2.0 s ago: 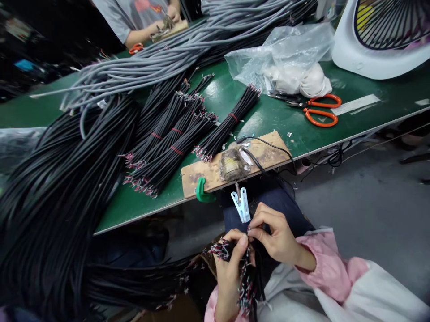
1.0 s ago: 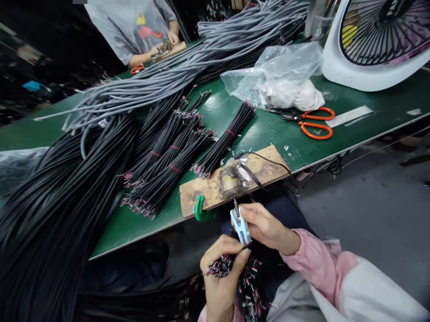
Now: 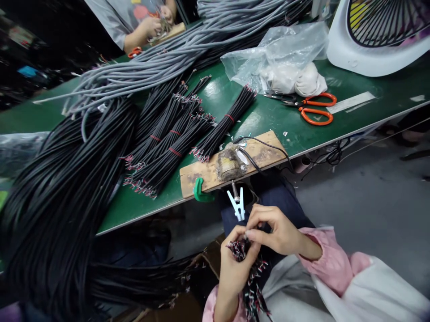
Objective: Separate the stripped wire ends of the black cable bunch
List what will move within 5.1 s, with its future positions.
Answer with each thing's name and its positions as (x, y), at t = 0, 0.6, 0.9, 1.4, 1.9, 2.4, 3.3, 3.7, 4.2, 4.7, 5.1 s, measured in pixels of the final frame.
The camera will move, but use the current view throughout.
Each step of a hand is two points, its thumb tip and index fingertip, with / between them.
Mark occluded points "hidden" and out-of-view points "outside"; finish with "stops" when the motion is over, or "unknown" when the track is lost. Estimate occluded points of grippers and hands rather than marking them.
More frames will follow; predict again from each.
black cable bunch with stripped ends: (251, 279) (248, 278) (248, 278) (252, 283) (240, 279) (249, 274) (232, 270) (234, 260) (233, 263) (242, 286) (244, 295)
left hand: (258, 239)/(254, 241) (248, 242)/(249, 256) (249, 241)/(249, 256) (259, 248)/(260, 256) (247, 246)/(248, 250) (249, 238)/(249, 246) (239, 238)/(240, 241) (242, 227)/(243, 236) (242, 230)/(242, 239) (254, 254)/(254, 263) (259, 266)/(258, 265)
right hand: (246, 235)/(246, 238) (255, 224)/(249, 231) (252, 241)/(244, 232) (258, 241)/(264, 246) (256, 245)/(244, 235) (249, 231)/(248, 235) (243, 192)/(226, 213) (237, 191)/(232, 208) (250, 192)/(240, 211) (256, 249)/(264, 259) (255, 250)/(264, 263)

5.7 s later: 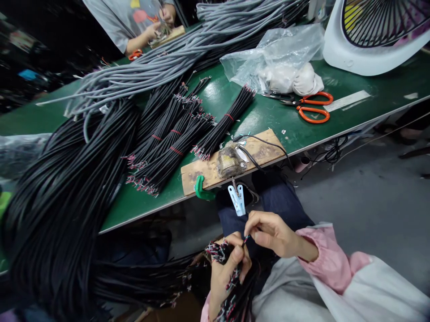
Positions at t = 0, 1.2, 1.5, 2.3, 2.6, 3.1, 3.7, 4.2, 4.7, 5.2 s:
black cable bunch with stripped ends: (235, 279) (245, 275) (253, 275) (249, 277) (256, 277) (258, 274) (253, 276) (255, 279) (251, 282) (243, 283)
left hand: (237, 247)/(241, 251) (253, 237)/(253, 244) (258, 238)/(257, 244) (250, 240)/(248, 251) (257, 244)/(252, 244) (257, 240)/(257, 240) (252, 238)/(248, 253) (255, 241)/(252, 256) (251, 238)/(253, 251) (242, 239)/(246, 252)
right hand: (252, 236)/(244, 235) (257, 235)/(251, 232) (247, 234)/(250, 236) (248, 228)/(254, 233) (249, 252)/(240, 238) (246, 234)/(251, 238) (247, 238)/(250, 239) (247, 236)/(255, 239) (258, 209)/(260, 232) (255, 230)/(253, 236)

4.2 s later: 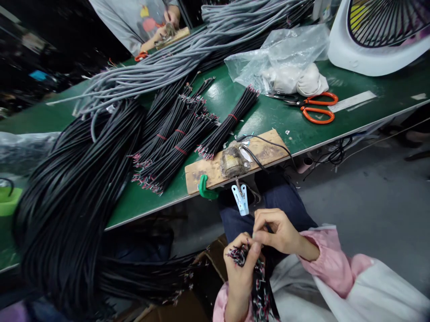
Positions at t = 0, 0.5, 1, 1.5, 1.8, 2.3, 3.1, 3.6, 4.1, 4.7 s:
black cable bunch with stripped ends: (258, 279) (254, 282) (246, 283) (246, 279) (244, 278) (243, 279) (244, 280) (245, 282) (249, 281) (249, 285)
left hand: (258, 241)/(255, 255) (254, 238)/(256, 251) (245, 239)/(249, 252) (245, 237)/(247, 248) (244, 236)/(248, 248) (241, 235)/(243, 248) (241, 236)/(244, 251) (243, 236)/(246, 252) (244, 235)/(248, 252) (247, 242)/(251, 251)
right hand: (250, 236)/(258, 239) (261, 209)/(263, 232) (258, 230)/(256, 236) (255, 238)/(249, 236) (255, 235)/(250, 237) (257, 235)/(249, 233) (254, 237)/(244, 232) (250, 232)/(245, 233) (247, 236)/(246, 236) (252, 230)/(254, 233)

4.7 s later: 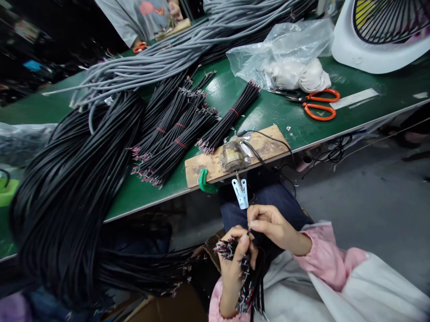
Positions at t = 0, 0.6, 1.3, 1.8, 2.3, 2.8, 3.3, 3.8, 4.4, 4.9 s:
black cable bunch with stripped ends: (247, 276) (249, 275) (250, 276) (245, 272) (246, 267) (237, 258) (239, 264) (249, 266) (239, 282) (238, 274)
left hand: (246, 235)/(250, 244) (246, 235)/(250, 247) (245, 233)/(248, 246) (245, 231)/(247, 245) (249, 235)/(249, 241) (243, 229)/(243, 233) (244, 229)/(244, 237) (247, 232)/(247, 239) (246, 249)/(251, 259) (242, 237)/(245, 245)
right hand: (251, 223)/(253, 227) (251, 232)/(250, 234) (248, 231)/(248, 230) (247, 229)/(248, 230) (247, 199)/(243, 211) (248, 211)/(242, 215) (249, 226)/(246, 228) (253, 229)/(248, 228) (248, 244)/(249, 246) (244, 246)/(246, 242)

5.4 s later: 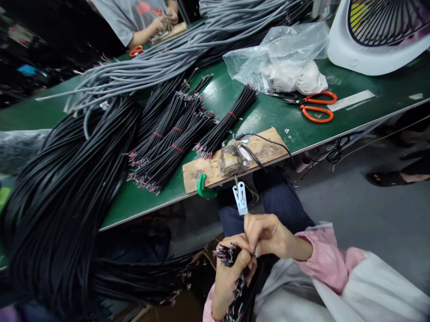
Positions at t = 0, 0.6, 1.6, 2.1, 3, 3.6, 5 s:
black cable bunch with stripped ends: (241, 283) (256, 273) (258, 256) (255, 276) (249, 292) (242, 280) (246, 267)
left hand: (247, 248)/(252, 257) (250, 239)/(255, 235) (248, 222)/(252, 223) (250, 245)/(249, 235) (248, 247)/(249, 251) (242, 233)/(246, 242) (255, 230)/(254, 235)
right hand: (254, 256)/(256, 252) (247, 228)/(249, 230) (250, 183)/(236, 207) (251, 243)/(247, 242) (248, 240)/(247, 242) (251, 227)/(248, 233) (250, 221)/(252, 224)

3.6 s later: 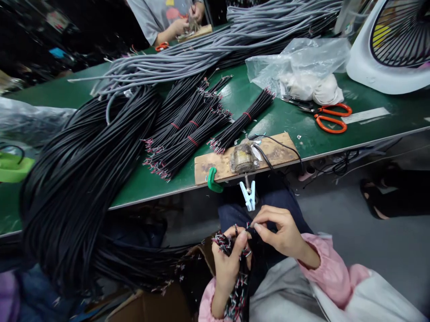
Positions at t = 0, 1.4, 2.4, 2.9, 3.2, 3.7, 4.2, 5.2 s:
black cable bunch with stripped ends: (242, 276) (248, 263) (241, 246) (247, 266) (247, 269) (247, 268) (247, 270) (244, 273)
left hand: (245, 230)/(247, 239) (258, 229)/(257, 233) (251, 217)/(251, 222) (254, 231)/(249, 233) (252, 232)/(248, 237) (249, 231)/(249, 239) stops
right hand: (255, 226)/(251, 231) (256, 219)/(256, 223) (261, 178)/(247, 199) (251, 232)/(246, 226) (252, 222)/(252, 227) (257, 220)/(251, 224) (258, 231)/(249, 230) (256, 226)/(253, 233)

